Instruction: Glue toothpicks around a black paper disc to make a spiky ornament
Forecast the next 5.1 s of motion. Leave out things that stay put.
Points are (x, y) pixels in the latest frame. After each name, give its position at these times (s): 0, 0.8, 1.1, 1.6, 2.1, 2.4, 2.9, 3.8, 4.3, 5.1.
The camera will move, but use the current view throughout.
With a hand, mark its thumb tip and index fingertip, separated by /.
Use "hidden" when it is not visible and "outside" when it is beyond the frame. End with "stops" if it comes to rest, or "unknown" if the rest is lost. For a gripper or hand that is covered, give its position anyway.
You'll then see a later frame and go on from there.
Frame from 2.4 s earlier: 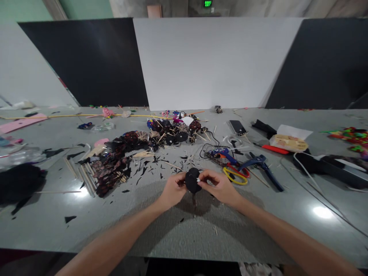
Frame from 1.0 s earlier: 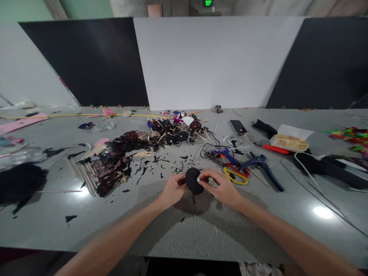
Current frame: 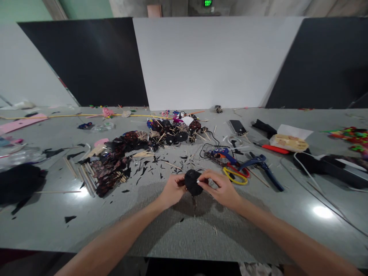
right hand: (200, 183)/(199, 183) (200, 184)/(199, 185) (200, 184)/(199, 185) (199, 184)/(199, 184) (199, 185)/(199, 185) (198, 183)/(199, 183) (200, 184)/(199, 184) (200, 186)/(198, 185) (200, 188)/(196, 186) (198, 200)/(200, 198)

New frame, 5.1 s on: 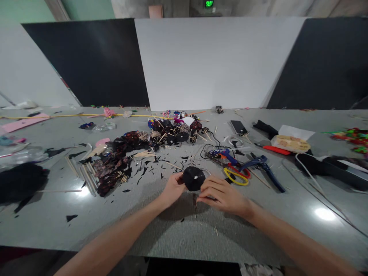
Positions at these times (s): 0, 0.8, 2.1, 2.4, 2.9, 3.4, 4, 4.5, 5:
black paper disc ornament with toothpicks: (194, 179) (192, 177) (188, 174) (187, 172) (184, 170) stops
blue hot glue gun: (225, 156) (225, 156) (232, 146) (230, 148) (217, 162) (211, 165) stops
left hand: (197, 184)/(192, 183) (196, 184)/(190, 179) (190, 180)/(186, 176) (188, 178)/(185, 175) (186, 174)/(182, 174) (185, 171)/(182, 175) (185, 171)/(182, 174) (185, 171)/(183, 171) (185, 171)/(184, 171)
right hand: (199, 200)/(201, 198) (201, 188)/(201, 189) (225, 152)/(234, 148) (219, 155)/(227, 157) (211, 169)/(216, 171) (209, 171)/(215, 176) (210, 172)/(214, 175) (211, 172)/(215, 175) (211, 172)/(217, 178)

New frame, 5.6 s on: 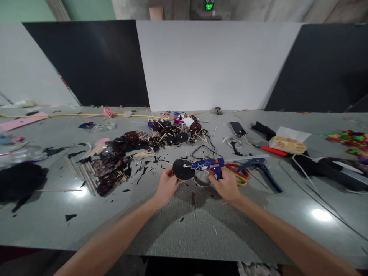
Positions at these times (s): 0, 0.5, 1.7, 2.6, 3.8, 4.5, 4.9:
blue hot glue gun: (210, 165) (210, 165) (210, 165) (210, 165) (210, 164) (214, 161) (218, 159)

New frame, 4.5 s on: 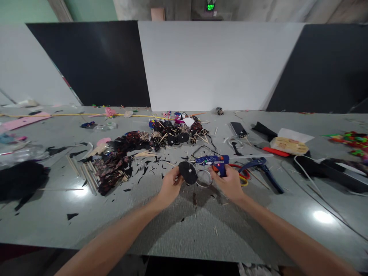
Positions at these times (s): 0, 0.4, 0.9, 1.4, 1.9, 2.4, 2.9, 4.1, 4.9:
blue hot glue gun: (215, 162) (219, 160) (218, 162) (214, 164) (213, 165) (212, 166) (212, 166) (221, 156) (220, 156)
left hand: (184, 176)/(187, 175) (184, 177)/(187, 178) (182, 180)/(184, 181) (179, 177)/(183, 178) (179, 175)/(182, 177) (178, 176)/(182, 178) (178, 177)/(181, 177) (183, 168)/(180, 175) (184, 170)/(181, 178)
right hand: (210, 168)/(216, 174) (210, 167)/(218, 172) (208, 171)/(216, 172) (210, 173)/(219, 177) (213, 173)/(220, 178) (214, 173)/(219, 178) (213, 173)/(219, 179) (217, 162)/(220, 164) (219, 159)/(223, 159)

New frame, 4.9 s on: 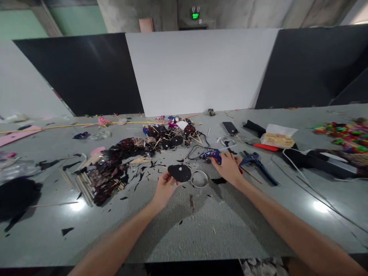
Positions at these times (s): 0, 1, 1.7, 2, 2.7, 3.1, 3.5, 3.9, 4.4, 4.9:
black paper disc ornament with toothpicks: (179, 172) (181, 172) (186, 178) (187, 178) (192, 179) (192, 178) (191, 178) (190, 178) (195, 177) (197, 176)
left hand: (179, 172)/(177, 181) (180, 174)/(178, 180) (187, 180)/(186, 176) (187, 180)/(186, 176) (191, 183)/(189, 185) (190, 182)/(188, 184) (190, 181)/(187, 182) (186, 178)/(183, 172) (179, 172)/(179, 175) (180, 173)/(180, 178)
right hand: (213, 159)/(217, 159) (201, 173)/(200, 167) (195, 187)/(193, 186) (195, 187)/(194, 187) (197, 190)/(191, 189) (197, 189)/(192, 189) (197, 187)/(193, 185) (197, 186)/(194, 185) (200, 177)/(206, 185) (203, 173)/(208, 180)

